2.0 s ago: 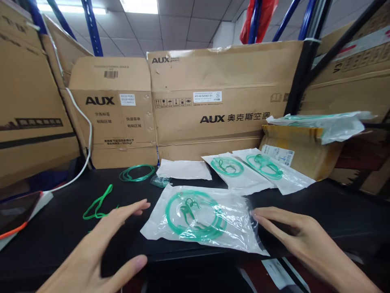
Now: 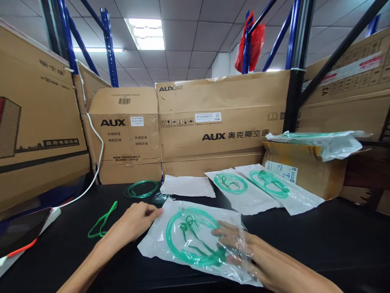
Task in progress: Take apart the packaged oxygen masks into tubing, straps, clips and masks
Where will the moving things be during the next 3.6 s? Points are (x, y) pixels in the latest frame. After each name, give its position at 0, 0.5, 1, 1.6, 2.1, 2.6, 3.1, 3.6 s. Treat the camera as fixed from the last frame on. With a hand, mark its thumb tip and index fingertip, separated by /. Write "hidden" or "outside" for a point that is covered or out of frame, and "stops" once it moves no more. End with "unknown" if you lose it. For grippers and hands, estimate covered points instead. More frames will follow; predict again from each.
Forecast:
white and clear plastic pouch: (195, 238) (164, 199) (178, 174) (190, 186) (194, 185) (188, 186) stops
coiled green tubing: (195, 238) (221, 233) (222, 237) (220, 238) (200, 242) (188, 244) (187, 239) (199, 245)
clear green oxygen mask: (196, 225) (214, 215) (215, 214) (215, 214) (208, 217) (199, 220) (198, 220) (211, 253)
green elastic strap: (191, 230) (213, 232) (214, 237) (213, 238) (192, 239) (179, 240) (186, 220) (196, 229)
left hand: (163, 208)/(158, 222) (146, 173)/(143, 177) (159, 166)/(156, 165) (193, 190)/(192, 186) (199, 194)/(197, 188) (198, 185)/(196, 179) (201, 251)/(190, 257) (186, 271)/(193, 257)
right hand: (232, 262)/(215, 238) (252, 265)/(237, 240) (254, 268)/(239, 242) (254, 267)/(238, 245) (222, 270)/(212, 263) (204, 267)/(195, 263) (210, 232)/(194, 213) (221, 261)/(208, 233)

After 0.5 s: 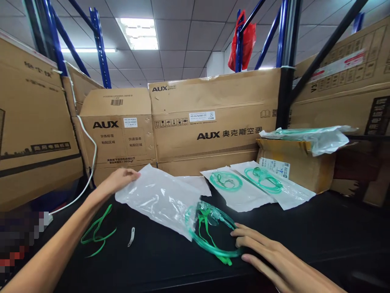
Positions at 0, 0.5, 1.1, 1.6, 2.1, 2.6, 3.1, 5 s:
white and clear plastic pouch: (160, 199) (174, 174) (186, 186) (190, 184) (184, 185) stops
coiled green tubing: (214, 231) (215, 235) (213, 236) (193, 241) (181, 244) (181, 239) (192, 244) (139, 198)
clear green oxygen mask: (208, 213) (209, 212) (210, 212) (203, 215) (193, 219) (192, 220) (204, 252) hidden
green elastic strap: (208, 230) (208, 235) (208, 236) (186, 239) (173, 241) (180, 219) (190, 228) hidden
left hand: (140, 174)/(138, 178) (155, 167)/(152, 165) (189, 189)/(188, 185) (195, 193)/(193, 187) (193, 184)/(191, 179) (195, 250)/(185, 256) (180, 271)/(187, 256) (136, 185)/(133, 204)
right hand: (245, 261)/(231, 237) (247, 263)/(233, 238) (247, 263)/(232, 242) (216, 267)/(206, 261) (198, 266)/(189, 262) (204, 230)/(188, 213) (214, 259)/(201, 232) unknown

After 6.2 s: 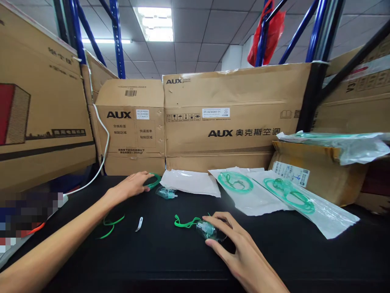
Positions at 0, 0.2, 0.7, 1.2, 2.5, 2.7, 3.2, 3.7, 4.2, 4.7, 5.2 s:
clear green oxygen mask: (208, 230) (210, 229) (214, 235) (216, 236) (215, 240) (215, 241) (216, 232) (218, 218) (208, 229) (204, 228) (207, 234)
green elastic strap: (186, 222) (186, 222) (201, 234) (203, 231) (202, 244) (198, 246) (167, 244) (101, 204) (97, 220) stops
metal nose clip: hidden hidden hidden hidden hidden hidden hidden hidden hidden (207, 216) (201, 234)
left hand: (154, 186)/(157, 176) (178, 208)/(181, 194) (198, 237)/(204, 223) (201, 244)/(209, 231) (201, 244)/(212, 244) (200, 242)/(207, 249) (184, 229)/(187, 241) (108, 190)/(109, 190) (173, 218)/(173, 202) (203, 237)/(200, 219) (197, 231)/(204, 231)
right hand: (208, 235)/(200, 217) (209, 236)/(203, 219) (211, 249)/(211, 227) (213, 245)/(212, 228) (212, 258)/(207, 233) (213, 255)/(207, 232) (211, 237)/(207, 220) (215, 223)/(213, 209) (209, 238)/(201, 217) (211, 232)/(209, 205) (206, 240)/(196, 223)

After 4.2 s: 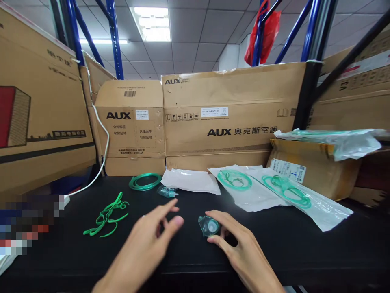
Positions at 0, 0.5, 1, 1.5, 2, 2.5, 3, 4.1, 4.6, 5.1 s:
clear green oxygen mask: (209, 225) (205, 224) (208, 231) (207, 234) (206, 235) (209, 234) (209, 239) (194, 208) (182, 197) (180, 196)
metal nose clip: hidden (208, 214) (202, 230) (200, 237) (198, 233) (202, 231) (201, 230) (148, 221) (148, 224) (148, 224)
left hand: (176, 216)/(175, 200) (205, 234)/(201, 216) (199, 228)/(206, 228) (196, 239)/(206, 236) (197, 235)/(202, 230) (200, 234)/(202, 238) (204, 235)/(209, 239) (146, 223)/(148, 225) (177, 198)/(182, 182) (174, 203)/(178, 190)
right hand: (211, 235)/(203, 214) (212, 228)/(210, 203) (208, 237)/(198, 221) (207, 240)/(199, 222) (205, 237)/(198, 222) (208, 232)/(201, 223) (207, 235)/(195, 225) (195, 211)/(191, 202) (179, 203)/(178, 193) (177, 202)/(176, 192)

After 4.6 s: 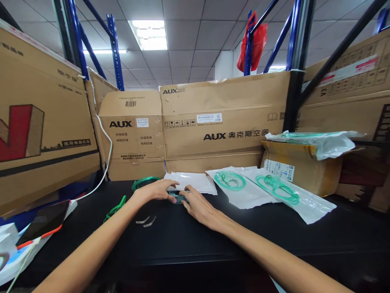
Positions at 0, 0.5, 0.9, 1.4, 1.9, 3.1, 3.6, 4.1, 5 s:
clear green oxygen mask: (172, 194) (170, 196) (164, 199) (166, 195) hidden (162, 195) stops
clear green oxygen mask: (181, 198) (179, 197) (177, 200) (173, 195) (177, 196) stops
white and clear plastic pouch: (240, 187) (240, 187) (240, 187) (240, 187) (240, 187) (230, 182) (216, 181) (204, 181) (187, 182)
coiled green tubing: (230, 181) (230, 181) (230, 181) (230, 181) (230, 181) (224, 178) (222, 183) (227, 219) (219, 227)
clear green oxygen mask: hidden hidden hidden hidden hidden hidden (224, 181) (226, 211) (224, 210)
green elastic strap: hidden hidden hidden hidden hidden hidden (212, 182) (213, 212) (212, 217)
left hand: (176, 199)/(180, 185) (174, 204)/(177, 192) (169, 201)/(173, 188) (171, 200)/(174, 190) (180, 197)/(182, 183) (204, 177)/(201, 173) (196, 166)/(193, 165) unknown
right hand: (179, 204)/(177, 195) (176, 202)/(175, 194) (179, 205)/(176, 196) (173, 200)/(172, 192) (200, 209)/(196, 207) (222, 186)/(221, 180) (233, 191)/(230, 192) (229, 225)/(230, 232) (231, 194)/(229, 198)

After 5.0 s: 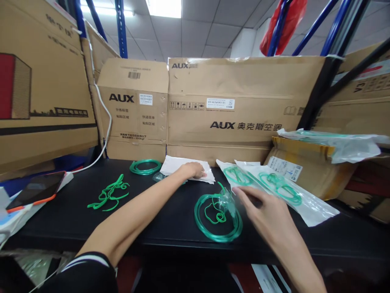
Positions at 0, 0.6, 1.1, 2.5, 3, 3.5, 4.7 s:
coiled green tubing: (218, 216) (217, 215) (202, 224) (196, 228) (173, 191) (153, 160) (149, 164)
clear green oxygen mask: (227, 201) (228, 203) (220, 222) hidden hidden (243, 189) (219, 216)
green elastic strap: (214, 212) (214, 212) (206, 213) hidden hidden (231, 200) (207, 214)
left hand: (208, 175)/(207, 170) (227, 242)/(221, 237) (210, 257)/(202, 235) (191, 236)/(191, 243) unknown
right hand: (237, 186)/(233, 190) (237, 184)/(233, 185) (221, 232)/(208, 220) unknown

